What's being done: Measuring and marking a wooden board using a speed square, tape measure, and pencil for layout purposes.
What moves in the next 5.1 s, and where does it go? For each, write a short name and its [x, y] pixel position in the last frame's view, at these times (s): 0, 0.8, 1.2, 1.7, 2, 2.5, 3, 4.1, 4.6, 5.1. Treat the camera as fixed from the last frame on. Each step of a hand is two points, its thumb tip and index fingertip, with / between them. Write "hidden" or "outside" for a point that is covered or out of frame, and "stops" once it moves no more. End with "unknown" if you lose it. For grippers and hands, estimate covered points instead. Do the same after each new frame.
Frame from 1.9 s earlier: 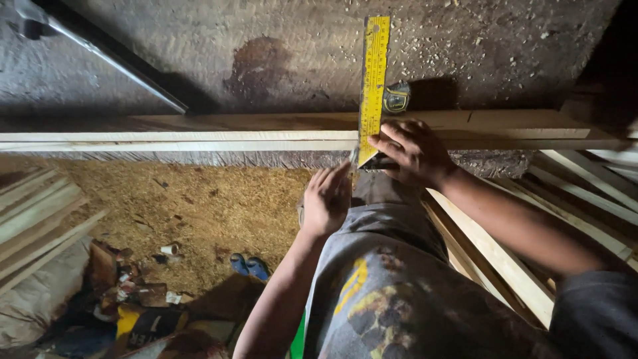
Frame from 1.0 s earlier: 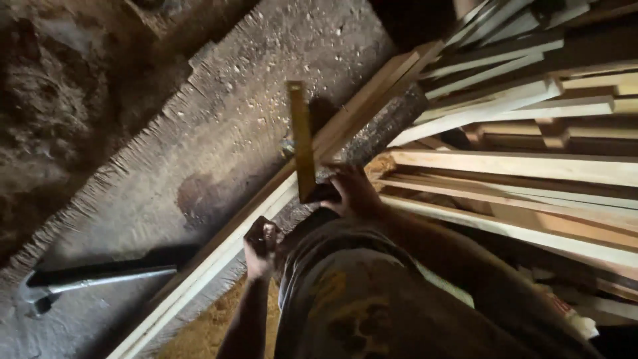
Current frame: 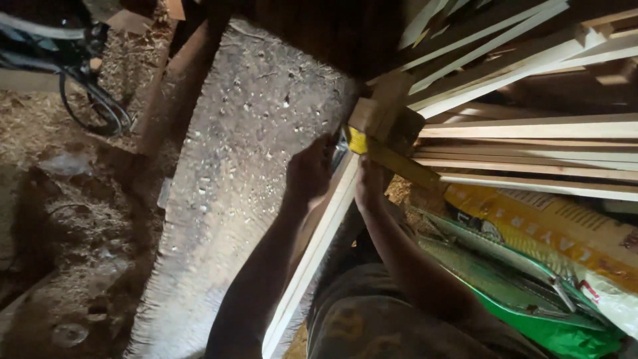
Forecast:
yellow try square with black handle: [377, 153] [391, 141] [390, 140] [393, 141] [394, 143] [388, 153] [389, 153] [395, 135] [401, 130] [402, 130]
green pencil: [333, 221] [348, 124] [349, 125] [351, 124] [351, 128] [384, 85] [372, 95] [339, 134] [343, 131] [347, 127]
left hand: [333, 152]/[332, 138] [359, 125]/[357, 119] [357, 124]/[358, 116] [362, 126]/[361, 116] [362, 129]/[360, 118] [380, 93]/[388, 72] [388, 93]/[381, 99] [347, 133]/[349, 116] [362, 130]/[353, 127] [365, 126]/[356, 122]
right hand: [361, 164]/[363, 157] [364, 161]/[368, 140] [364, 161]/[368, 142] [364, 161]/[367, 143] [363, 161]/[366, 144] [361, 157]/[363, 141] [359, 154]/[360, 139] [367, 140]/[362, 143] [369, 137]/[368, 137] [368, 140]/[369, 137]

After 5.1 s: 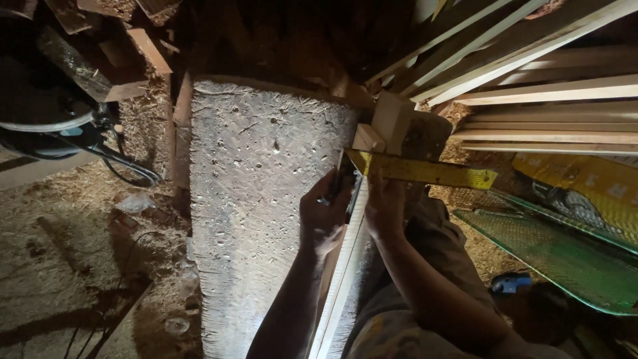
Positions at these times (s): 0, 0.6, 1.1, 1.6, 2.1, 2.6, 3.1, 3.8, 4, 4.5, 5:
yellow try square with black handle: [403, 170] [419, 173] [409, 172] [391, 166] [268, 128] [255, 166] stops
green pencil: [332, 185] [379, 151] [360, 138] [293, 146] [227, 205] [230, 278] outside outside hidden hidden hidden
pair of long pale wooden boards: [348, 251] [348, 251] [348, 251] [348, 251] [348, 251] [348, 251] [348, 251] [283, 322] [276, 296] [298, 305] [304, 296]
left hand: [350, 184]/[344, 174] [415, 146]/[413, 156] [384, 133]/[388, 129] [312, 132]/[313, 137] [254, 192]/[255, 199] [237, 282]/[235, 272] outside outside outside outside outside
right hand: [367, 182]/[369, 176] [362, 178]/[364, 171] [363, 177]/[362, 172] [366, 187]/[359, 169] [431, 229]/[434, 212] [461, 282]/[453, 264] [482, 332]/[462, 314] [334, 355]/outside [325, 296]/[301, 289] unknown

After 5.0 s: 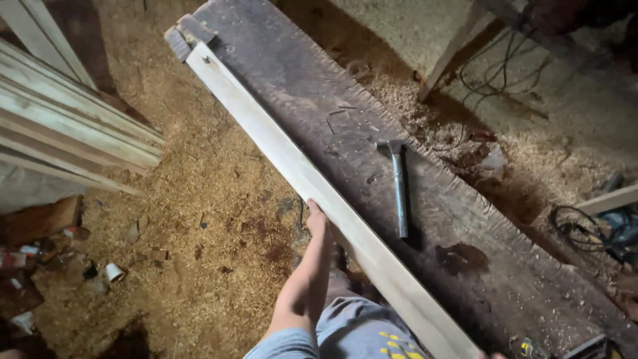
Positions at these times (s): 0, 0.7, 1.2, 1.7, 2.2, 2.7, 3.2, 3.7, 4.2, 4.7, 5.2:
yellow try square with black handle: [590, 348] [590, 348] outside [455, 260] [298, 112] [212, 62] [197, 52] stops
green pencil: hidden hidden [282, 216] [246, 275] [143, 246] [112, 171] [110, 90] [123, 72] [122, 71] [126, 77] [120, 53]
pair of long pale wooden boards: [344, 219] [363, 258] [228, 93] stops
left hand: [310, 201]/[320, 216] [325, 200]/[310, 202] [291, 217]/[284, 219] [256, 278]/[251, 283] [152, 242]/[156, 247] [121, 166]/[125, 170] [119, 86]/[122, 95] [131, 70]/[133, 76] [131, 68]/[134, 75] [132, 72]/[137, 81] [129, 48]/[138, 59]
right hand: [472, 336]/[488, 335] [464, 323]/[472, 322] [525, 353]/[523, 349] unknown

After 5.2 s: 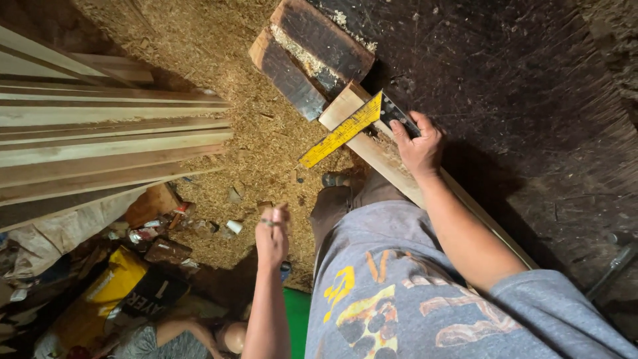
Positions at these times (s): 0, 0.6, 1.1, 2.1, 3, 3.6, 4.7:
yellow try square with black handle: [352, 128] [369, 113] [355, 119] [342, 115] [350, 107] [350, 110] [475, 233]
green pencil: [270, 221] [340, 122] [308, 140] [278, 173] [306, 134] [301, 142] [305, 311]
left hand: [278, 207]/[291, 209] [354, 115]/[354, 108] [322, 131]/[325, 124] [284, 162]/[287, 156] [321, 125]/[322, 117] [313, 134]/[316, 125] [314, 304]/[315, 304]
right hand: [393, 121]/[403, 119] [392, 120]/[408, 114] [390, 120]/[405, 115] [380, 112]/[392, 110] [379, 112]/[394, 106] [378, 112]/[393, 107] [518, 245]/[522, 238]

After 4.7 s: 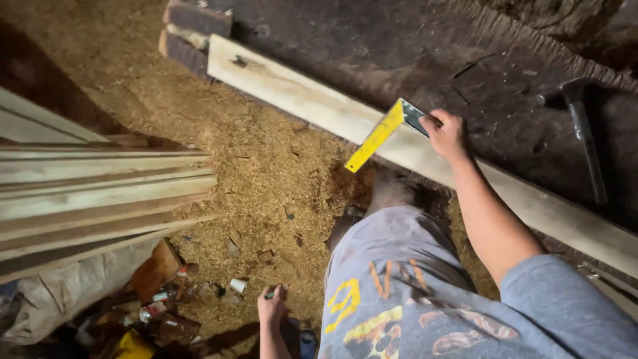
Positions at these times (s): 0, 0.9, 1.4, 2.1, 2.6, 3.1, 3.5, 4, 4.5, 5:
yellow try square with black handle: [383, 130] [368, 124] [369, 123] [375, 111] [368, 121] [367, 119] [438, 152] [490, 180] stops
green pencil: [271, 294] [320, 215] [325, 213] [348, 106] [330, 149] [331, 148] [327, 260] [388, 320] [427, 258] [419, 276]
left hand: [280, 284]/[284, 287] [325, 208]/[324, 206] [330, 208]/[330, 206] [355, 98]/[355, 93] [340, 139]/[338, 135] [340, 142]/[338, 139] [333, 254]/[333, 252] [394, 312]/[396, 316] [432, 253]/[431, 249] [422, 270]/[421, 267]
right hand: [421, 119]/[429, 117] [395, 114]/[407, 107] [396, 111]/[408, 104] [395, 111]/[407, 101] [393, 112]/[407, 102] [394, 111]/[406, 102] [471, 144]/[483, 137] [527, 170]/[533, 156] [521, 169]/[532, 155] [520, 177]/[528, 163]

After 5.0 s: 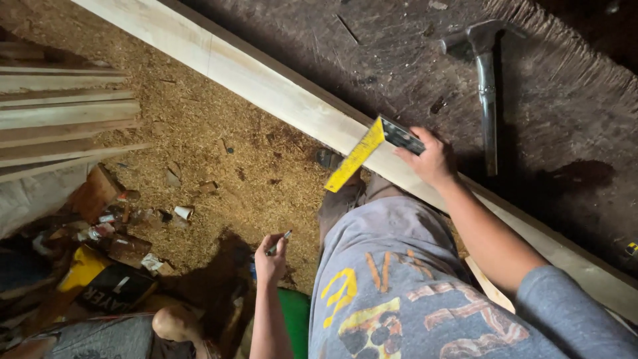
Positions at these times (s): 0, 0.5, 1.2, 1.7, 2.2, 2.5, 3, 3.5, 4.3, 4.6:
yellow try square with black handle: [363, 149] [380, 161] [372, 155] [371, 155] [373, 151] [373, 150] [376, 147] [384, 180] [510, 226] [495, 224]
green pencil: [278, 243] [279, 237] [285, 236] [289, 236] [343, 174] [342, 178] [350, 163] [301, 261] [354, 293] [399, 286]
left hand: [282, 237]/[284, 233] [284, 234]/[284, 230] [290, 232]/[290, 228] [295, 232]/[295, 228] [350, 169]/[353, 158] [356, 171]/[358, 160] [358, 160]/[361, 154] [306, 256]/[306, 250] [360, 291]/[359, 286] [406, 283]/[401, 276]
right hand: [393, 150]/[406, 134] [412, 163]/[427, 146] [402, 154]/[418, 133] [401, 153]/[416, 132] [399, 153]/[414, 132] [399, 154]/[414, 133] [396, 154]/[412, 133] [413, 186]/[431, 174] [540, 235]/[559, 224] [524, 227]/[540, 215]

